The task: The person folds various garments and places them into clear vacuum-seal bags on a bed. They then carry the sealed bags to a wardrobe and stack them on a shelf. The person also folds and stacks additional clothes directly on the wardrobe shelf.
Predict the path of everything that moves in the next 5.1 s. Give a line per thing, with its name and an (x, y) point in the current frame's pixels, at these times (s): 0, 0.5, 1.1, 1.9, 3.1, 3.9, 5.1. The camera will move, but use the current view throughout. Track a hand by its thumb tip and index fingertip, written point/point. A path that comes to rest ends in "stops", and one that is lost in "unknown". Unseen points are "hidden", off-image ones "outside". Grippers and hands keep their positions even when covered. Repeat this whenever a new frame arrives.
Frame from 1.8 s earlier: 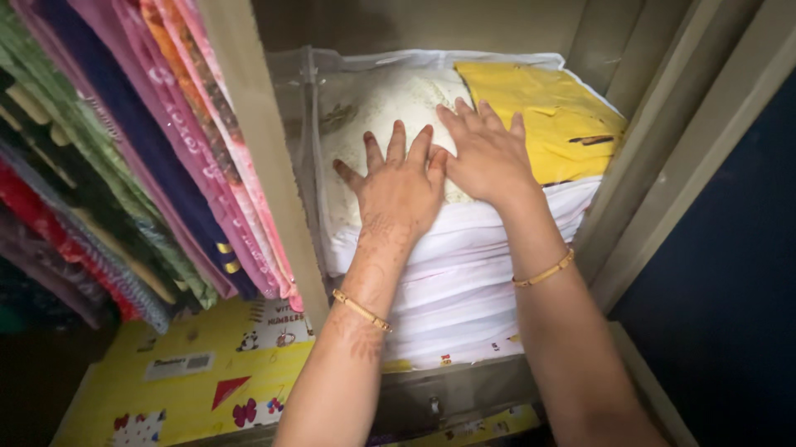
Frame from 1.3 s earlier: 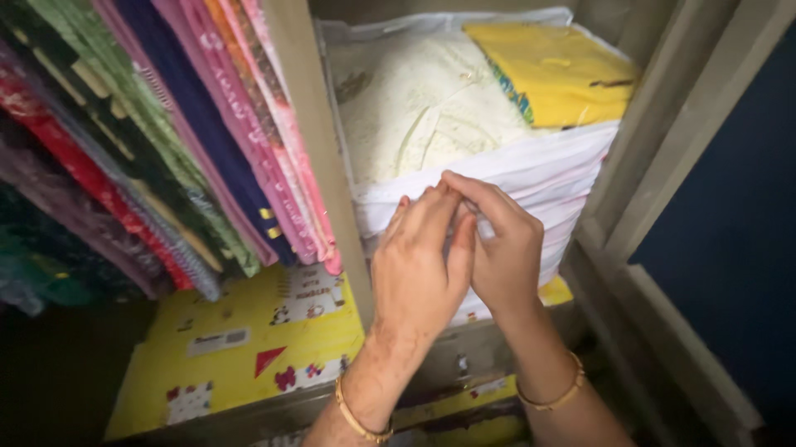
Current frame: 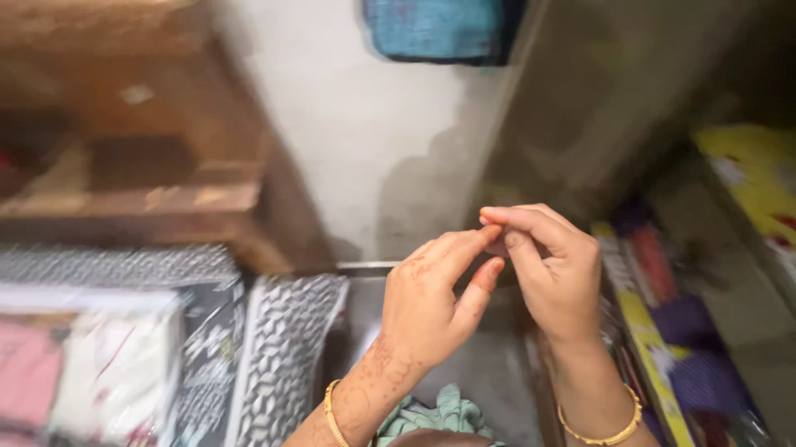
clear storage bag with pink and cream clothes: (81, 370) (81, 370) (81, 370) (72, 345) (137, 345) (77, 354) (451, 312)
left hand: (496, 265)/(492, 230) (167, 397)/(158, 368) (102, 419)/(68, 406) (139, 374)/(132, 371) (190, 436)/(190, 429) outside (270, 312)/(302, 303)
right hand: (512, 225)/(493, 212) (182, 360)/(164, 356) (123, 347)/(130, 337) (169, 279)/(182, 279) (241, 344)/(267, 334) (106, 361)/(109, 349) (614, 281)/(571, 275)

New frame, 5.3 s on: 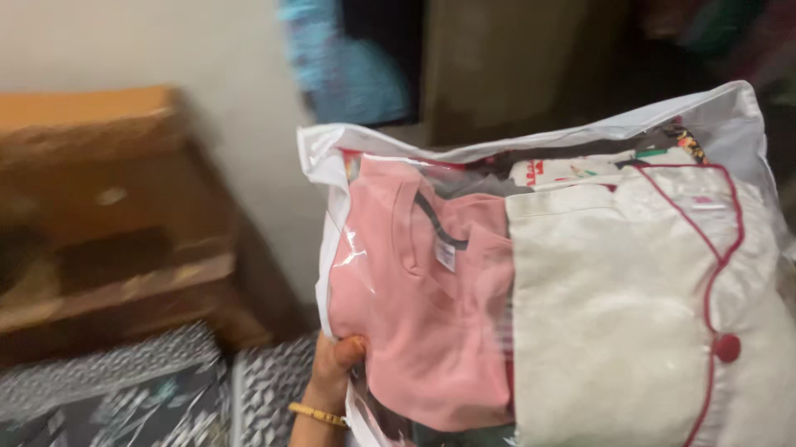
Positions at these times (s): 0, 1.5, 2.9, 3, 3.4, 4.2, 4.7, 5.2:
clear storage bag with pink and cream clothes: (547, 292) hidden hidden hidden outside outside hidden hidden

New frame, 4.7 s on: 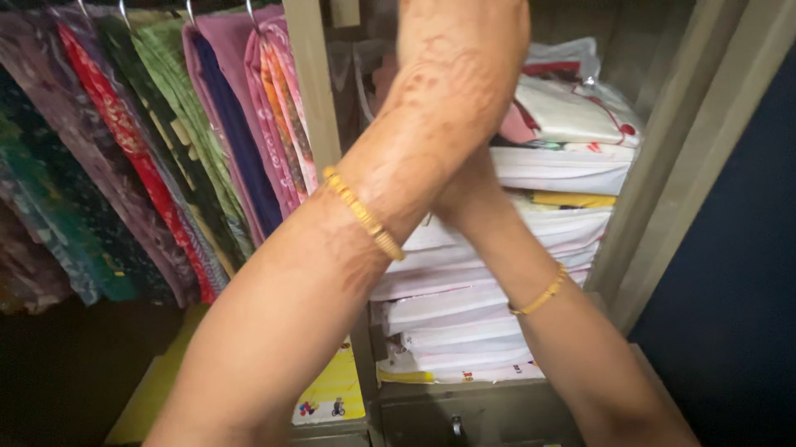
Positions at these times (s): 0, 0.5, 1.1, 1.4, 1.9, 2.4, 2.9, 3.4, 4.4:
clear storage bag with pink and cream clothes: (535, 118) (484, 125) (448, 88) (437, 96) (433, 93) (435, 104) (432, 105) (444, 101) (449, 98)
left hand: (492, 57)/(481, 40) (446, 4)/outside (431, 24)/(409, 16) (417, 39)/(399, 37) (392, 34)/(377, 34) (390, 45)/(377, 45) (390, 50)/(378, 51) (386, 38)/(378, 35) (442, 52)/(439, 63)
right hand: (390, 155)/(396, 112) (468, 63)/(465, 54) (431, 17)/(441, 17) (430, 34)/(439, 32) (433, 32)/(452, 44) (462, 57)/(481, 60) (446, 48)/(455, 50) (447, 54)/(452, 56) (457, 48)/(464, 60)

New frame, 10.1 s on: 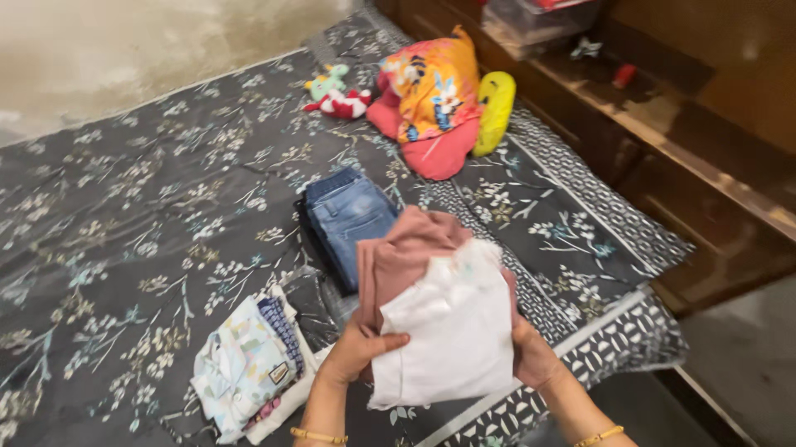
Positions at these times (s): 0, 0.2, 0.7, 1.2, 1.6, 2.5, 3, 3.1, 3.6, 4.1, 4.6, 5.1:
folded white and dusty pink clothes: (438, 313) (477, 320) (693, 404) outside hidden hidden hidden hidden hidden hidden hidden hidden
left hand: (405, 339)/(401, 309) (429, 352)/(433, 318) (620, 378)/(604, 350) outside outside unknown
right hand: (514, 322)/(479, 302) (524, 382)/(535, 309) outside/(783, 403) outside unknown

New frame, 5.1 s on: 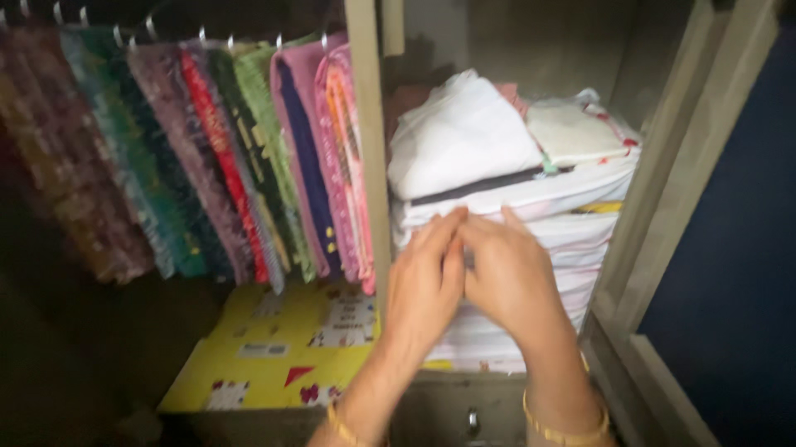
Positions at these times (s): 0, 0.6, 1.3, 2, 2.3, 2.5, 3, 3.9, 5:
left hand: (452, 241)/(458, 211) (350, 402)/(344, 360) outside unknown
right hand: (454, 259)/(449, 227) (355, 398)/(354, 386) outside unknown

